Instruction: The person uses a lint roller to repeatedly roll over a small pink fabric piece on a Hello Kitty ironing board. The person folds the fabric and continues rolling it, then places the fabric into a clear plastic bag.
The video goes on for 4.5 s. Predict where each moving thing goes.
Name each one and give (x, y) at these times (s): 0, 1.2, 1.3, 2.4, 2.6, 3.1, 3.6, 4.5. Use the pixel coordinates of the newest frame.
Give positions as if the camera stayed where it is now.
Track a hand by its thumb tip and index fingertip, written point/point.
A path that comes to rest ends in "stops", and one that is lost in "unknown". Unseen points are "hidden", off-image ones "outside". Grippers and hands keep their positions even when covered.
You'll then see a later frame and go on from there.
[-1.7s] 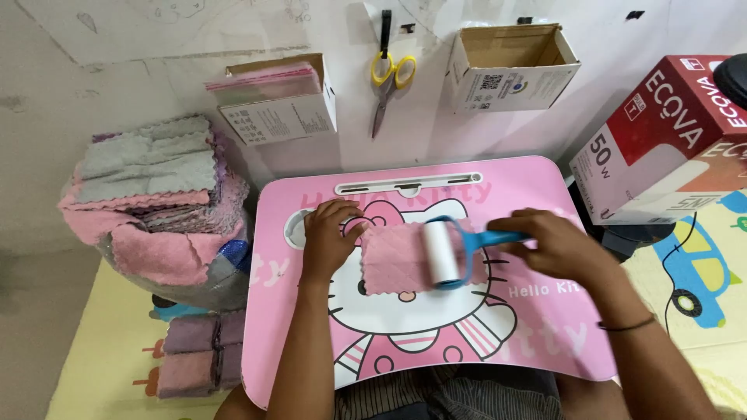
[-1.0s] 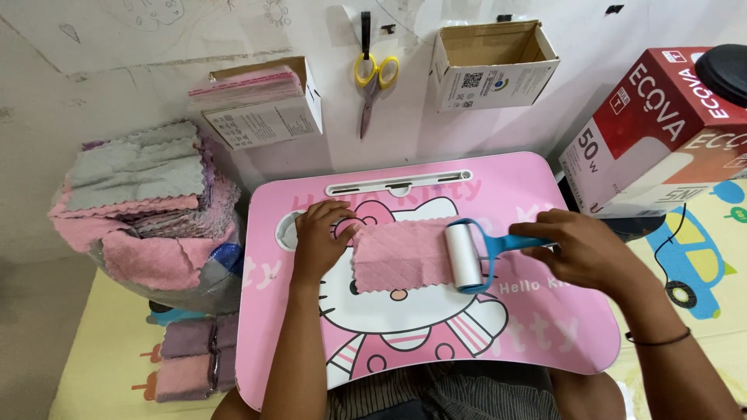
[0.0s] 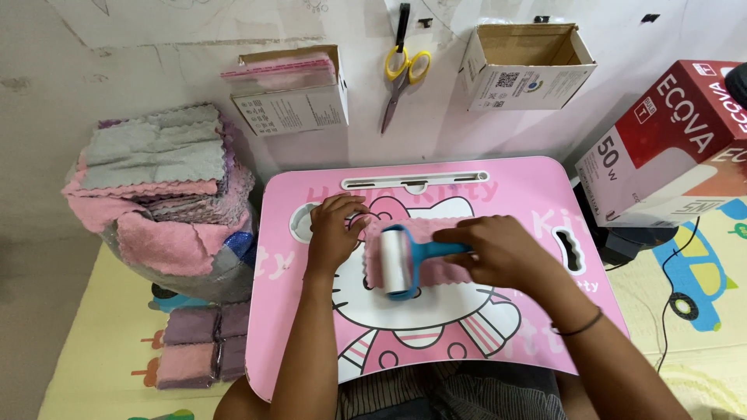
blue-handled lint roller: (410, 257) (472, 227) (458, 226) (473, 215) (507, 218) (477, 225) (369, 229) (514, 223)
right hand: (447, 259)/(433, 242) (510, 227)/(499, 213) (497, 227)/(486, 213) (510, 217)/(497, 203) (542, 222)/(534, 205) (503, 226)/(494, 214) (418, 226)/(402, 212) (546, 226)/(541, 213)

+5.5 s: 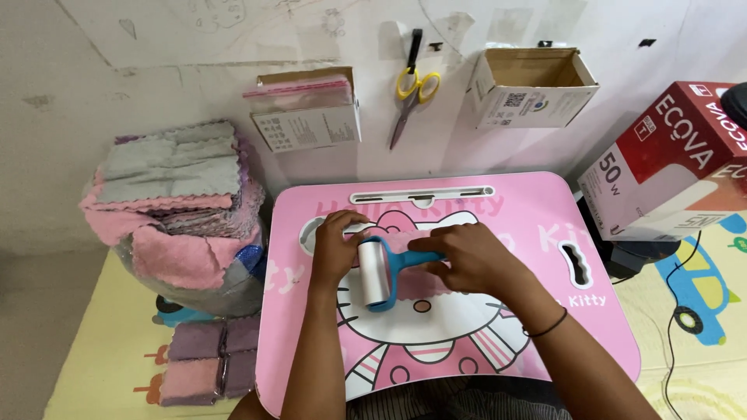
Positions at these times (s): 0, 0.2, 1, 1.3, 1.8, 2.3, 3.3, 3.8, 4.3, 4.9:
blue-handled lint roller: (389, 268) (412, 265) (534, 233) (513, 226) (524, 216) (524, 216) (529, 240) (487, 279) (448, 224) (470, 285)
small pink scalloped cloth: (424, 274) (424, 274) (424, 274) (424, 274) (419, 261) (420, 259) (423, 263) (420, 265) (399, 272) (399, 272)
left hand: (366, 233)/(370, 223) (367, 234)/(369, 225) (368, 232)/(375, 228) (369, 232)/(374, 229) (361, 228)/(368, 222) (360, 227)/(368, 221) (384, 246)/(384, 237) (385, 250)/(381, 244) (370, 246)/(377, 244) (364, 243)/(376, 243)
right hand: (424, 266)/(409, 252) (462, 264)/(442, 248) (564, 241)/(554, 225) (545, 232)/(526, 205) (453, 246)/(430, 221) (470, 236)/(456, 206) (535, 266)/(548, 250) (495, 308)/(492, 280) (467, 245)/(461, 227) (493, 310)/(490, 280)

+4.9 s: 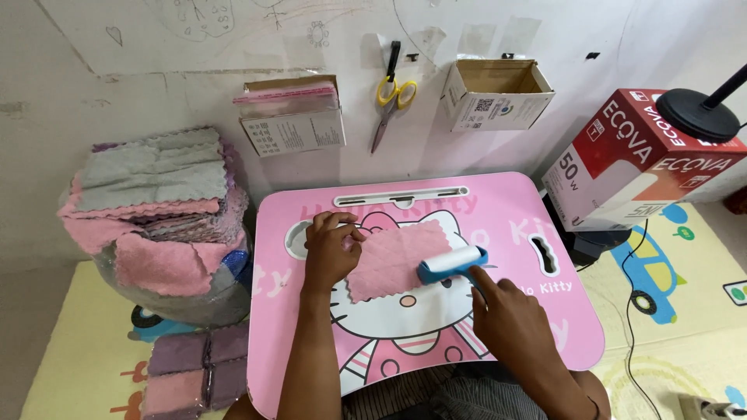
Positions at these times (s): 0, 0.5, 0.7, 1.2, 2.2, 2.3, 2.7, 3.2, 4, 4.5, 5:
blue-handled lint roller: (456, 266) (429, 272) (415, 254) (405, 232) (380, 262) (374, 246) (366, 237) (393, 239) (396, 263) (366, 242) (357, 231)
small pink scalloped cloth: (399, 259) (399, 259) (399, 259) (399, 259) (399, 259) (399, 259) (399, 259) (384, 265) (406, 231) stops
left hand: (350, 243)/(362, 241) (354, 241)/(362, 241) (351, 237)/(361, 233) (343, 238)/(355, 233) (335, 247)/(356, 228) (337, 244)/(355, 226) (339, 243)/(353, 224) (338, 242)/(354, 227) (352, 236)/(359, 227) (334, 231)/(352, 220) (326, 229)/(344, 214)
right hand: (474, 296)/(470, 269) (446, 299)/(442, 274) (439, 275)/(431, 259) (425, 256)/(419, 239) (411, 285)/(401, 267) (401, 271)/(393, 253) (395, 262)/(387, 243) (425, 268)/(431, 264) (434, 293)/(422, 268) (399, 263)/(387, 248) (389, 249)/(378, 237)

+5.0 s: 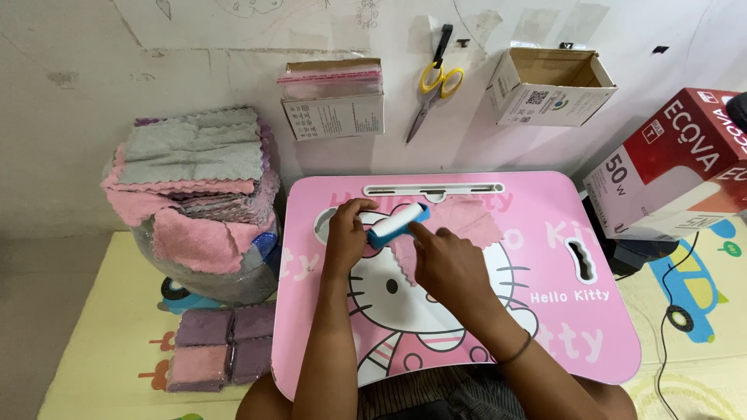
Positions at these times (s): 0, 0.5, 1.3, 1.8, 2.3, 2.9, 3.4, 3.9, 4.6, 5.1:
blue-handled lint roller: (400, 226) (435, 268) (403, 228) (439, 272) (404, 223) (422, 245) (510, 218) (536, 207) stops
small pink scalloped cloth: (449, 228) (449, 228) (449, 228) (449, 228) (449, 228) (449, 228) (437, 232) (437, 234) (428, 253) (444, 244)
left hand: (357, 220)/(376, 205) (384, 226)/(384, 213) (360, 210)/(375, 201) (384, 227)/(387, 215) (366, 221)/(380, 209) (384, 220)/(388, 214) (374, 222)/(381, 217) (393, 232)/(399, 221) (386, 218)/(395, 210) (410, 260)/(400, 244)
right hand: (423, 245)/(412, 232) (457, 295)/(448, 272) (424, 248)/(412, 233) (460, 297)/(450, 277) (425, 238)/(412, 227) (448, 279)/(431, 255) (525, 244)/(533, 227) (539, 238)/(558, 226) (438, 242)/(441, 239) (459, 232)/(458, 222)

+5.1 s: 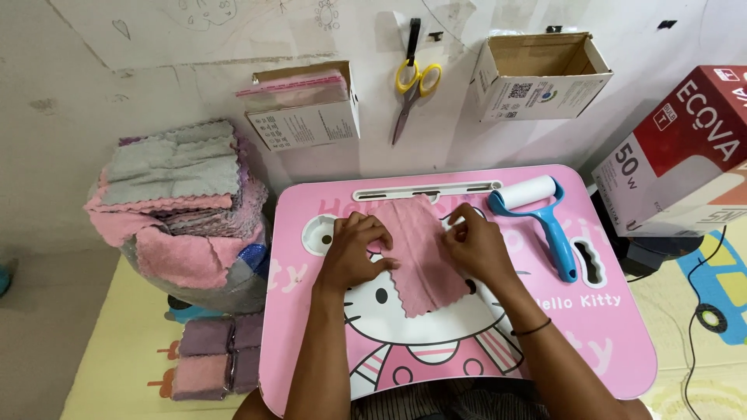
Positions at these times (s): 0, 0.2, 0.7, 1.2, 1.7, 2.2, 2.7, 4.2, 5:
blue-handled lint roller: (535, 207) (535, 207) (535, 207) (535, 207) (535, 207) (535, 207) (535, 207) (535, 207) (508, 217)
small pink scalloped cloth: (420, 257) (420, 256) (420, 252) (424, 254) (428, 269) (426, 267) (422, 269) (422, 266) (421, 275)
left hand: (399, 268)/(388, 252) (400, 266)/(391, 253) (389, 240)/(384, 240) (395, 232)/(392, 216) (396, 246)/(398, 240) (399, 244)/(400, 240) (404, 273)/(413, 251) (401, 304)/(398, 237) (381, 265)/(393, 254)
right hand: (448, 237)/(448, 227) (443, 254)/(430, 237) (445, 240)/(441, 228) (447, 239)/(444, 229) (448, 250)/(440, 237) (449, 246)/(442, 232) (440, 287)/(434, 248) (464, 290)/(469, 238) (539, 236)/(540, 218)

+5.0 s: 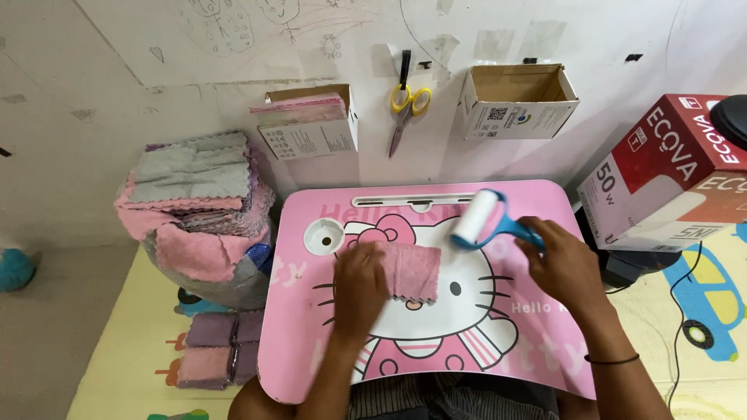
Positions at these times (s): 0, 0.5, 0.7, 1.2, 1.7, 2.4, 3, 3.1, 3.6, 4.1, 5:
blue-handled lint roller: (490, 223) (449, 249) (449, 250) (396, 240) (394, 240) (446, 249) (409, 240) (409, 236) (436, 244) (392, 233) (443, 247)
small pink scalloped cloth: (407, 272) (402, 267) (401, 267) (401, 267) (401, 267) (401, 267) (395, 261) (393, 258) (387, 247) stops
left hand: (372, 263)/(384, 253) (422, 311)/(420, 281) (415, 314)/(416, 282) (421, 324)/(410, 283) (420, 324)/(411, 284) (418, 325)/(411, 287) (411, 315)/(410, 279) stops
right hand: (516, 241)/(518, 224) (481, 254)/(473, 238) (482, 255)/(472, 238) (417, 243)/(417, 235) (412, 245)/(411, 231) (475, 254)/(468, 238) (436, 239)/(430, 233) (436, 237)/(431, 228) (464, 250)/(458, 233) (423, 243)/(415, 226) (470, 256)/(464, 236)

